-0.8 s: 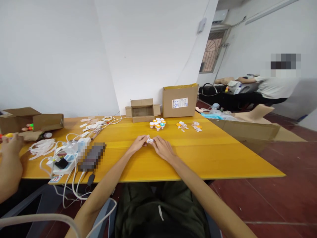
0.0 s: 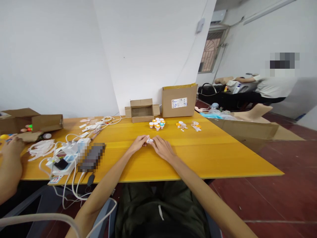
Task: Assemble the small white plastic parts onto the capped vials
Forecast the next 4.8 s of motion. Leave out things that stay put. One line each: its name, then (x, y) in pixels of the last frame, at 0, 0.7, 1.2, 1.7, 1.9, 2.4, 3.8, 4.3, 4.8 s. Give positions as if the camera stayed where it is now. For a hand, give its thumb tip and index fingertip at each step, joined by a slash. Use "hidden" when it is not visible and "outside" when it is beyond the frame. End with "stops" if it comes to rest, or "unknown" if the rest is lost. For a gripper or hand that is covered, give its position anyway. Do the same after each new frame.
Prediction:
left hand: (151, 135)/(148, 143) (151, 136)/(148, 143) (151, 136)/(148, 143) (152, 140)/(151, 141) (153, 143)/(152, 141) stops

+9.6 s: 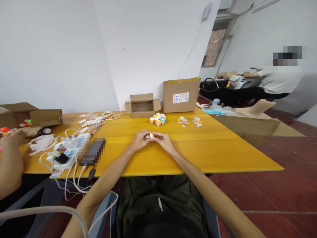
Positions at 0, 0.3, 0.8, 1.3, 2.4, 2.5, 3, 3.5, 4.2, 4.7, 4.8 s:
white vial with orange cap: (151, 136) (151, 135) (151, 135) (151, 135) (151, 136) (151, 136) (154, 133) (152, 123) stops
left hand: (154, 138)/(153, 137) (154, 138)/(153, 136) (153, 137)/(153, 135) (154, 138)/(153, 136) (154, 139)/(153, 137) (154, 139)/(153, 137) (154, 141)/(152, 132) (151, 138)/(149, 131) (149, 138)/(148, 132) stops
right hand: (150, 139)/(149, 134) (150, 138)/(149, 133) (151, 136)/(149, 134) (151, 138)/(150, 135) (151, 138)/(152, 135) (151, 137)/(152, 135) (153, 134)/(151, 131) (152, 125)/(150, 120) (174, 122)/(182, 116) (174, 119)/(177, 118) (174, 120)/(176, 119)

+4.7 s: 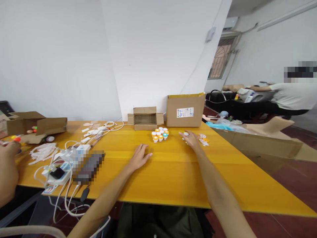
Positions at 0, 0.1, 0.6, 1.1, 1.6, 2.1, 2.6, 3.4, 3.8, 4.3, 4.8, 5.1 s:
white plastic vial body: (186, 134) (185, 134) (183, 136) (181, 139) (173, 145) (151, 152) (149, 153) (147, 150) (145, 149) stops
orange cap: hidden hidden hidden hidden hidden (149, 156) (148, 158) (144, 152) (141, 151) hidden hidden hidden
left hand: (150, 154)/(150, 147) (150, 154)/(150, 147) (150, 155)/(150, 150) (150, 154)/(150, 150) (151, 154)/(151, 150) (147, 150)/(148, 146) (147, 154)/(150, 150) (142, 151)/(147, 150) (137, 150)/(145, 149) (150, 154)/(157, 151) (145, 153)/(152, 147) (143, 150)/(147, 144)
right hand: (178, 133)/(181, 132) (178, 134)/(181, 133) (176, 137)/(177, 136) (173, 141)/(174, 140) (165, 149)/(166, 147) (147, 160)/(147, 153) (148, 162)/(149, 152) (155, 149)/(156, 145) (160, 148)/(158, 144) (160, 144)/(160, 148) (157, 148)/(158, 147) (155, 152)/(155, 152)

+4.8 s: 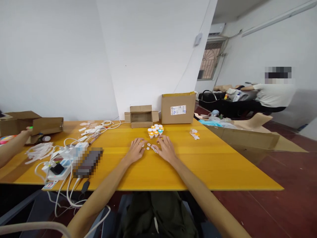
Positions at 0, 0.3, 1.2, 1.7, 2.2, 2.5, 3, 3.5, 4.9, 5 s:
left hand: (142, 149)/(148, 143) (140, 147)/(143, 141) (142, 145)/(143, 143) (141, 145)/(141, 145) (143, 148)/(148, 145) (146, 150)/(152, 148) (147, 150)/(150, 151) (147, 150)/(149, 151) (147, 150)/(152, 144) (147, 150)/(151, 144)
right hand: (153, 144)/(155, 143) (151, 148)/(151, 148) (154, 145)/(152, 146) (156, 145)/(155, 147) (157, 146)/(156, 148) (156, 147)/(155, 148) (154, 146)/(154, 149) (156, 147)/(153, 148) (159, 146)/(155, 147) (159, 147)/(155, 148)

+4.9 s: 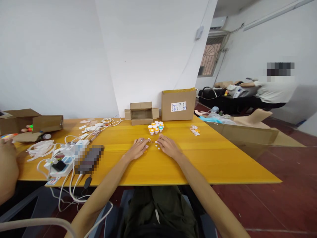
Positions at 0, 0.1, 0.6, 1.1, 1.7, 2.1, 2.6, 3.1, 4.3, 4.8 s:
left hand: (147, 146)/(152, 141) (147, 146)/(151, 141) (147, 147)/(151, 143) (147, 149)/(149, 145) (147, 146)/(149, 146) (146, 145)/(148, 147) (144, 145)/(149, 146) (143, 147)/(148, 146) (148, 148)/(150, 142) (149, 149)/(149, 146)
right hand: (159, 143)/(155, 144) (159, 143)/(155, 144) (158, 144)/(156, 145) (156, 146)/(155, 146) (154, 145)/(154, 147) (154, 145)/(153, 146) (148, 150)/(146, 152) (149, 149)/(147, 151) (150, 147)/(146, 148) (155, 143)/(152, 144)

